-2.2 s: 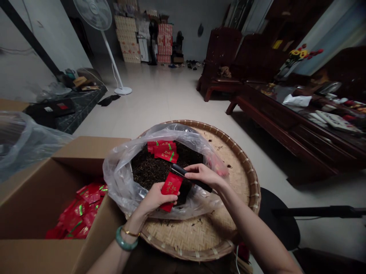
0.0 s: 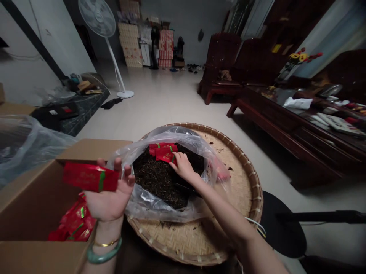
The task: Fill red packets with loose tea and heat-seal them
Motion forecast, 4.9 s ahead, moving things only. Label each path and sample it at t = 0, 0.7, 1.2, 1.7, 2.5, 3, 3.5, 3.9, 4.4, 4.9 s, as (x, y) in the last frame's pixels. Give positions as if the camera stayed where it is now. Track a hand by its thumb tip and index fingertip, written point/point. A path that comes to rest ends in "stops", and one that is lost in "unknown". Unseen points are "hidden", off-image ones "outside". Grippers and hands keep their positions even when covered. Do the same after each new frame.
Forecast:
red tea packet with green stripe: (91, 177) (80, 202) hidden hidden hidden hidden hidden hidden hidden hidden
red tea packet with green stripe: (166, 156) (172, 170) (171, 180) (171, 189) (163, 186) (161, 188) (152, 184) (141, 179) stops
left hand: (85, 177)/(106, 161) (96, 170)/(105, 163) (171, 182)/(171, 177) (170, 187)/(171, 183) (159, 184)/(166, 179) (146, 180)/(157, 175) (157, 185)/(156, 173) (148, 178)/(140, 171) stops
right hand: (171, 163)/(172, 156) (171, 174)/(171, 170) (177, 174)/(174, 160) (177, 177)/(171, 173) (168, 184)/(167, 184) (172, 178)/(169, 191) (160, 174)/(156, 183) (162, 185)/(158, 165) (157, 181)/(155, 168) (163, 172)/(161, 164)

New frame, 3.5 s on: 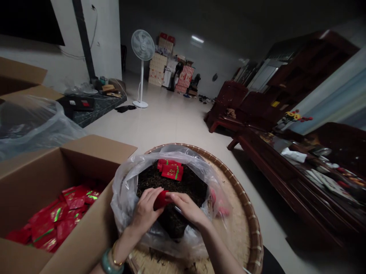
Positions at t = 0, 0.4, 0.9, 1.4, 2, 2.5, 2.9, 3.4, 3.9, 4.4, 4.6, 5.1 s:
red tea packet with green stripe: (162, 199) (151, 191) (150, 191) (150, 191) (149, 191) (150, 191) (153, 193) (159, 195) stops
handful of dark loose tea: hidden hidden hidden (168, 184) (163, 189) (172, 193) (178, 192) (183, 186) (175, 184) (168, 189) hidden hidden
left hand: (161, 202)/(164, 188) (155, 191)/(149, 182) (154, 191)/(148, 182) (154, 191)/(149, 182) (155, 192)/(149, 182) (155, 192)/(149, 183) (157, 194)/(153, 183) (161, 197)/(159, 185) stops
right hand: (173, 191)/(165, 199) (162, 203)/(163, 180) (158, 197)/(159, 182) (169, 189)/(169, 180) (161, 197)/(163, 182) (175, 188)/(173, 181) (179, 185)/(177, 182) (188, 178)/(186, 175) (185, 173)/(177, 174) (179, 177)/(164, 174) (176, 180)/(167, 173) (168, 193)/(164, 190)

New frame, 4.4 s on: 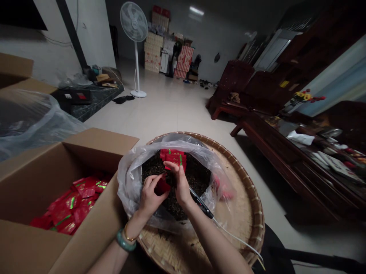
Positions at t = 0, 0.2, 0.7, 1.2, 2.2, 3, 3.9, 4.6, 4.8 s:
red tea packet with green stripe: (162, 185) (162, 185) (162, 185) (161, 186) (162, 185) (162, 186) (162, 186) (164, 185) (172, 187)
left hand: (166, 187)/(163, 174) (166, 187)/(163, 174) (165, 188)/(164, 174) (166, 188)/(164, 175) (166, 188)/(163, 175) (167, 188)/(163, 176) (166, 188)/(163, 175) (167, 190)/(163, 173) (173, 194)/(172, 181)
right hand: (182, 166)/(166, 164) (179, 169)/(170, 162) (172, 181)/(167, 179) (172, 185)/(166, 176) (169, 183)/(165, 179) (169, 184)/(170, 173) (168, 181)/(167, 181) (172, 183)/(171, 188) (181, 184)/(180, 190)

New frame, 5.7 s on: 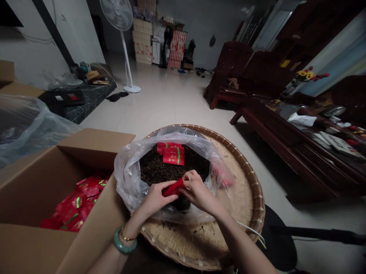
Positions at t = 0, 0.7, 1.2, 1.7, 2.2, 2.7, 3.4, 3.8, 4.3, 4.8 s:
red tea packet with green stripe: (174, 188) (176, 195) (176, 202) (172, 195) (172, 195) (174, 198) (175, 198) (174, 198) (174, 192) (175, 198)
black corded handheld heat sealer: (190, 188) (190, 188) (193, 188) (194, 188) (197, 182) (190, 183) (192, 184) (191, 185) (198, 181) hidden
left hand: (176, 197)/(178, 186) (182, 199)/(181, 193) (185, 203)/(184, 194) (183, 191)/(179, 186) (184, 193)/(180, 189) (185, 201)/(181, 194) (186, 200)/(181, 195) (185, 201)/(181, 195) (183, 197)/(179, 192) (184, 203)/(179, 196)
right hand: (179, 189)/(177, 192) (179, 183)/(180, 171) (172, 183)/(176, 189) (191, 193)/(190, 179) (191, 189)/(187, 178) (184, 186)/(179, 183) (184, 188)/(181, 182) (185, 187)/(181, 182) (191, 183)/(191, 177) (175, 177)/(179, 184)

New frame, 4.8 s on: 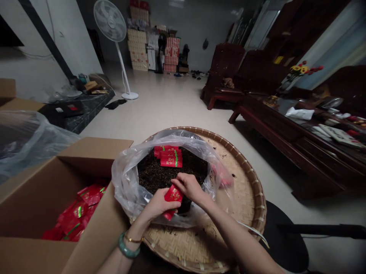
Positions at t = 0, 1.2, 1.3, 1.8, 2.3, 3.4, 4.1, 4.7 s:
red tea packet with green stripe: (173, 201) hidden hidden hidden hidden (56, 221) hidden hidden
red tea packet with green stripe: (171, 158) (163, 175) (165, 180) (172, 183) (176, 190) (169, 212) (169, 217) (172, 200)
left hand: (181, 205)/(177, 199) (167, 179)/(169, 178) (168, 180)/(170, 183) (123, 206)/(117, 201) (131, 217)/(132, 204) (58, 239)/(39, 233) (166, 211)/(168, 205) (171, 197)/(172, 193)
right hand: (171, 180)/(176, 187) (167, 185)/(164, 179) (170, 185)/(167, 171) (180, 176)/(175, 175) (184, 184)/(181, 180) (183, 212)/(180, 201) (180, 206)/(176, 195) (183, 195)/(177, 183)

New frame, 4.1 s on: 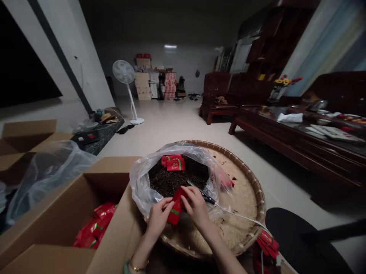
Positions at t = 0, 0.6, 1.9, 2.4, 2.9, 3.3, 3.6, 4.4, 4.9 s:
red tea packet with green stripe: (176, 207) (178, 195) (180, 194) (180, 190) (176, 186) (175, 189) (175, 190) (172, 188) (165, 189)
left hand: (174, 202)/(175, 200) (177, 193)/(179, 192) (177, 191)/(177, 192) (176, 191)/(175, 191) (172, 188)/(174, 188) (166, 187)/(172, 187) (164, 188)/(170, 189) (172, 194)/(172, 184) (168, 191)/(164, 182)
right hand: (184, 196)/(180, 186) (186, 190)/(181, 179) (184, 187)/(180, 178) (186, 183)/(183, 184) (181, 187)/(177, 184) (182, 187)/(174, 186) (184, 180)/(175, 189) (180, 177)/(172, 188) (180, 172)/(176, 171)

